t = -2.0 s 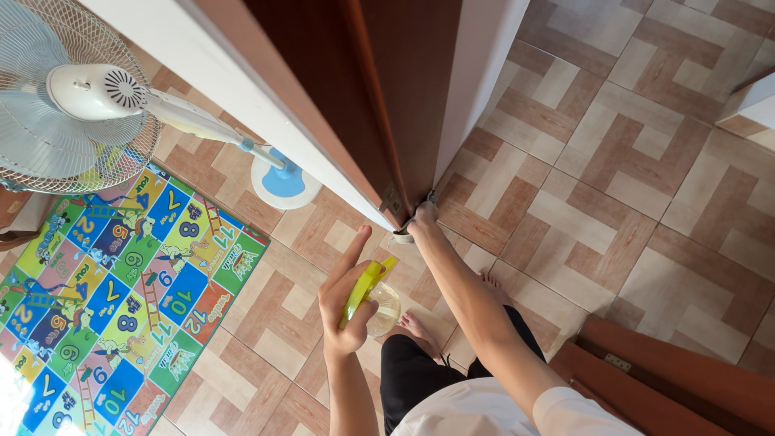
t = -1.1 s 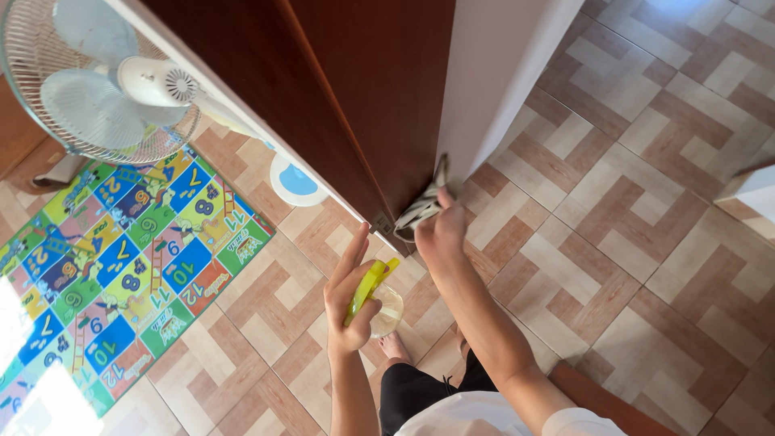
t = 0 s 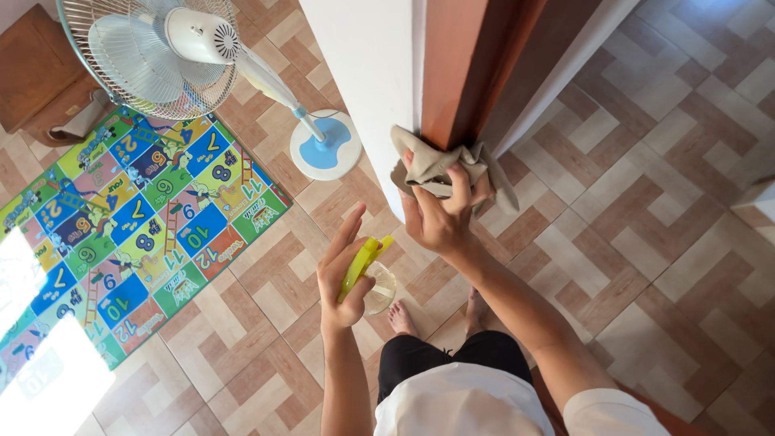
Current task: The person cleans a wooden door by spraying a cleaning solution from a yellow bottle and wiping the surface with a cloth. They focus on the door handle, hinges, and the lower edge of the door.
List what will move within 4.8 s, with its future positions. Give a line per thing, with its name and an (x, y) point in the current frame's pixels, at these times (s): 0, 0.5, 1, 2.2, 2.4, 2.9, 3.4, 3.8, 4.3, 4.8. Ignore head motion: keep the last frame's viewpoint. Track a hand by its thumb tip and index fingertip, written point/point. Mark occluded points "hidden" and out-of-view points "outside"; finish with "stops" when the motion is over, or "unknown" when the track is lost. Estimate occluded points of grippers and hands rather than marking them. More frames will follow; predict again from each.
clear spray bottle with yellow trigger: (371, 277) (344, 269) (328, 269) (327, 267) (340, 271) (376, 283) (397, 288) (413, 290) (423, 267) (428, 253)
beige cleaning cloth: (446, 170) (432, 195) (448, 226) (405, 222) (408, 220) (424, 222) (498, 191) (516, 120) (471, 96) (464, 174)
left hand: (370, 288)/(374, 244) (342, 279)/(356, 238) (325, 278)/(343, 241) (323, 277)/(346, 243) (336, 282)/(356, 245) (374, 294)/(386, 253) (397, 298)/(403, 257) (411, 305)/(416, 255) (421, 279)/(429, 229) (427, 262)/(435, 217)
right hand: (400, 186)/(407, 160) (403, 211)/(412, 215) (422, 236)/(452, 217) (454, 235)/(425, 215) (460, 232)/(424, 214) (469, 212)/(438, 202) (525, 215)/(547, 165) (503, 205)/(502, 152) (408, 185)/(424, 131) (448, 196)/(473, 161)

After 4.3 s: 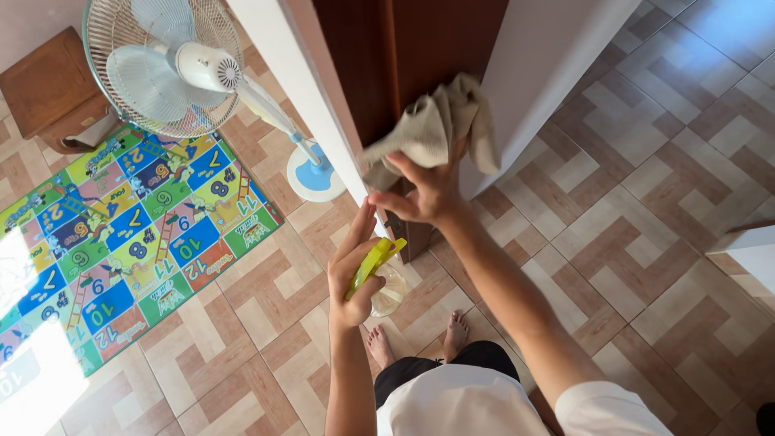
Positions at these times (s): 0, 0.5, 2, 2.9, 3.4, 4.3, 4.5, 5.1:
clear spray bottle with yellow trigger: (380, 279) (389, 267) (350, 272) (416, 353) (405, 376) (403, 373) (399, 372) (397, 398)
beige cleaning cloth: (436, 127) (443, 200) (417, 245) (494, 349) (543, 408) (479, 406) (464, 415) (457, 428)
left hand: (377, 289)/(390, 243) (387, 275)/(400, 234) (348, 275)/(380, 249) (411, 353)/(448, 331) (399, 379)/(433, 362) (396, 378)/(439, 393) (391, 378)/(432, 393) (382, 396)/(428, 410)
right hand: (376, 201)/(391, 153) (426, 219)/(453, 189) (433, 262)/(451, 222) (519, 377)/(526, 344) outside/(617, 409) outside/(508, 416) outside/(485, 430) outside

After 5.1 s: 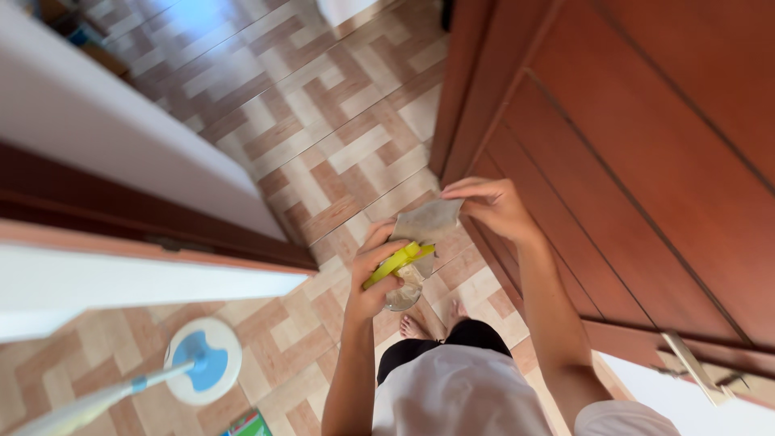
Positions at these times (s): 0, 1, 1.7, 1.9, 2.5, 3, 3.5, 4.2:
clear spray bottle with yellow trigger: (398, 275) (533, 246) (618, 249) (639, 258) (634, 255) (621, 271) (551, 302) (452, 319)
beige cleaning cloth: (429, 222) (562, 200) outside outside outside outside (697, 238) (514, 256)
reddish-brown wooden door: (630, 182) (630, 182) (630, 182) (630, 182) (670, 51) (641, 66) (589, 103) (490, 121)
left hand: (398, 289)/(408, 246) (518, 262)/(547, 221) (616, 263)/(643, 232) (642, 271)/(670, 241) (634, 268)/(662, 235) (622, 283)/(653, 252) (551, 314)/(578, 284) (449, 330)/(477, 295)
right hand: (464, 210)/(446, 195) (563, 215)/(556, 191) outside outside outside (738, 192)/outside (642, 222)/(700, 222) (452, 251)/(506, 214)

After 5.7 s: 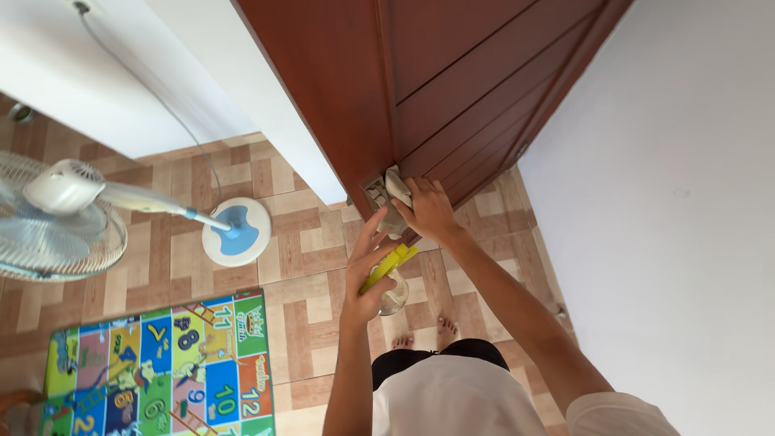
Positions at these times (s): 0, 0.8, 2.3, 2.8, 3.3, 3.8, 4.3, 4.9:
clear spray bottle with yellow trigger: (390, 279) (426, 257) (368, 203) (366, 194) (373, 187) (378, 182) (383, 181) (384, 177)
beige cleaning cloth: (397, 194) (379, 188) (384, 147) stops
reddish-brown wooden door: (448, 85) (467, 71) (458, 25) (463, 24) (468, 16) (471, 14) (475, 18) (479, 15)
left hand: (390, 288)/(404, 247) (429, 267)/(433, 227) (371, 212)/(380, 176) (367, 197)/(362, 161) (394, 184)/(367, 159) (389, 178)/(350, 140) (389, 180)/(377, 151) (391, 177)/(379, 150)
right hand: (395, 201)/(404, 184) (383, 211)/(397, 188) (388, 167)/(381, 149) (386, 164)/(382, 144) (387, 163)/(387, 142) (385, 164)/(388, 144) (379, 168)/(393, 141) (382, 164)/(391, 148)

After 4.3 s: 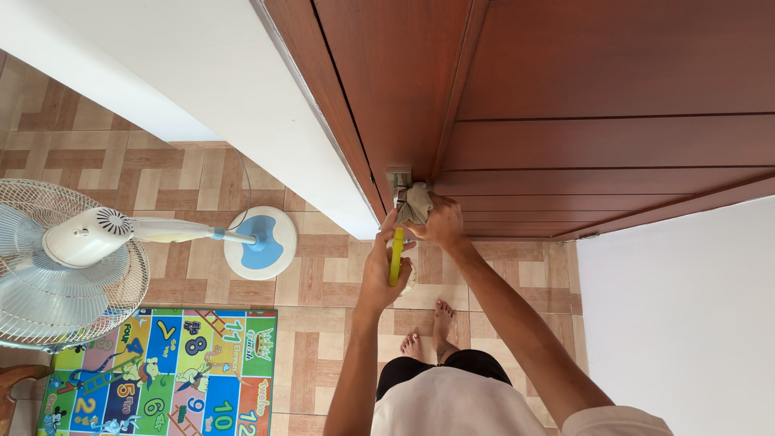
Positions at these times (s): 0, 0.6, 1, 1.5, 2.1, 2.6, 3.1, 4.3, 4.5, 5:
clear spray bottle with yellow trigger: (398, 260) (401, 257) (401, 258) (401, 256) (389, 246) (391, 229) (394, 226) (408, 267) stops
left hand: (405, 260)/(398, 229) (408, 257)/(401, 228) (407, 258)/(403, 228) (401, 258)/(401, 212) (392, 248)/(399, 211) (398, 229)/(397, 188) (402, 228)/(400, 189) (414, 269)/(415, 233) (415, 268)/(417, 233) (415, 272)/(409, 224)
right hand: (401, 223)/(422, 198) (404, 221)/(418, 204) (406, 223)/(431, 219) (400, 223)/(430, 220) (402, 226)/(429, 218) (401, 220)/(438, 227) (400, 221)/(432, 223) (407, 212)/(422, 209) (413, 216)/(425, 213) (426, 223)/(442, 209)

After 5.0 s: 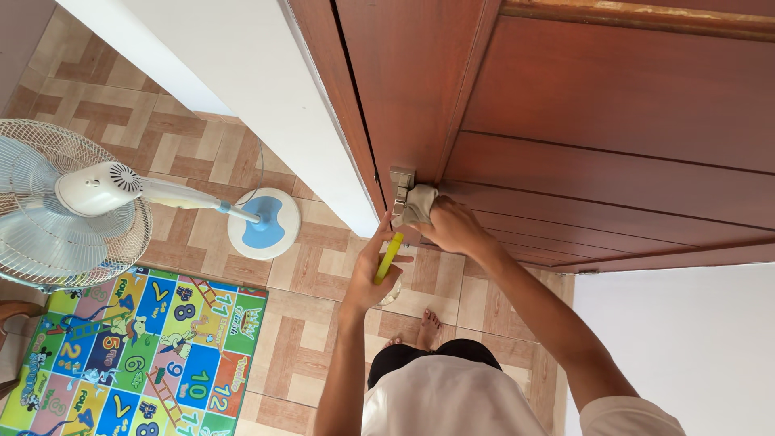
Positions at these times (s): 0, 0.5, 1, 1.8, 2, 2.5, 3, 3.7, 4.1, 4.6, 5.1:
clear spray bottle with yellow trigger: (389, 265) (393, 264) (395, 266) (396, 268) (397, 268) (396, 268) (396, 268) (397, 268) (397, 269) (390, 265) (369, 250)
beige cleaning cloth: (417, 205) (416, 221) (413, 210) (413, 210) (413, 208) (418, 211) (417, 209) (418, 211) (421, 213) (418, 207) (407, 202)
left hand: (392, 270)/(394, 222) (398, 269)/(405, 236) (398, 269)/(409, 239) (401, 269)/(410, 240) (402, 268)/(412, 240) (401, 270)/(410, 241) (404, 269)/(410, 241) (404, 270)/(411, 243) (404, 270)/(413, 243) (399, 269)/(405, 240) (373, 256)/(387, 230)
right hand: (414, 226)/(433, 215) (421, 243)/(418, 207) (404, 224)/(410, 209) (411, 235)/(417, 208) (426, 223)/(424, 202) (422, 236)/(425, 237) (418, 236)/(420, 216) (424, 238)/(409, 211) (424, 236)/(425, 236) (425, 226)/(436, 219) (400, 226)/(412, 206)

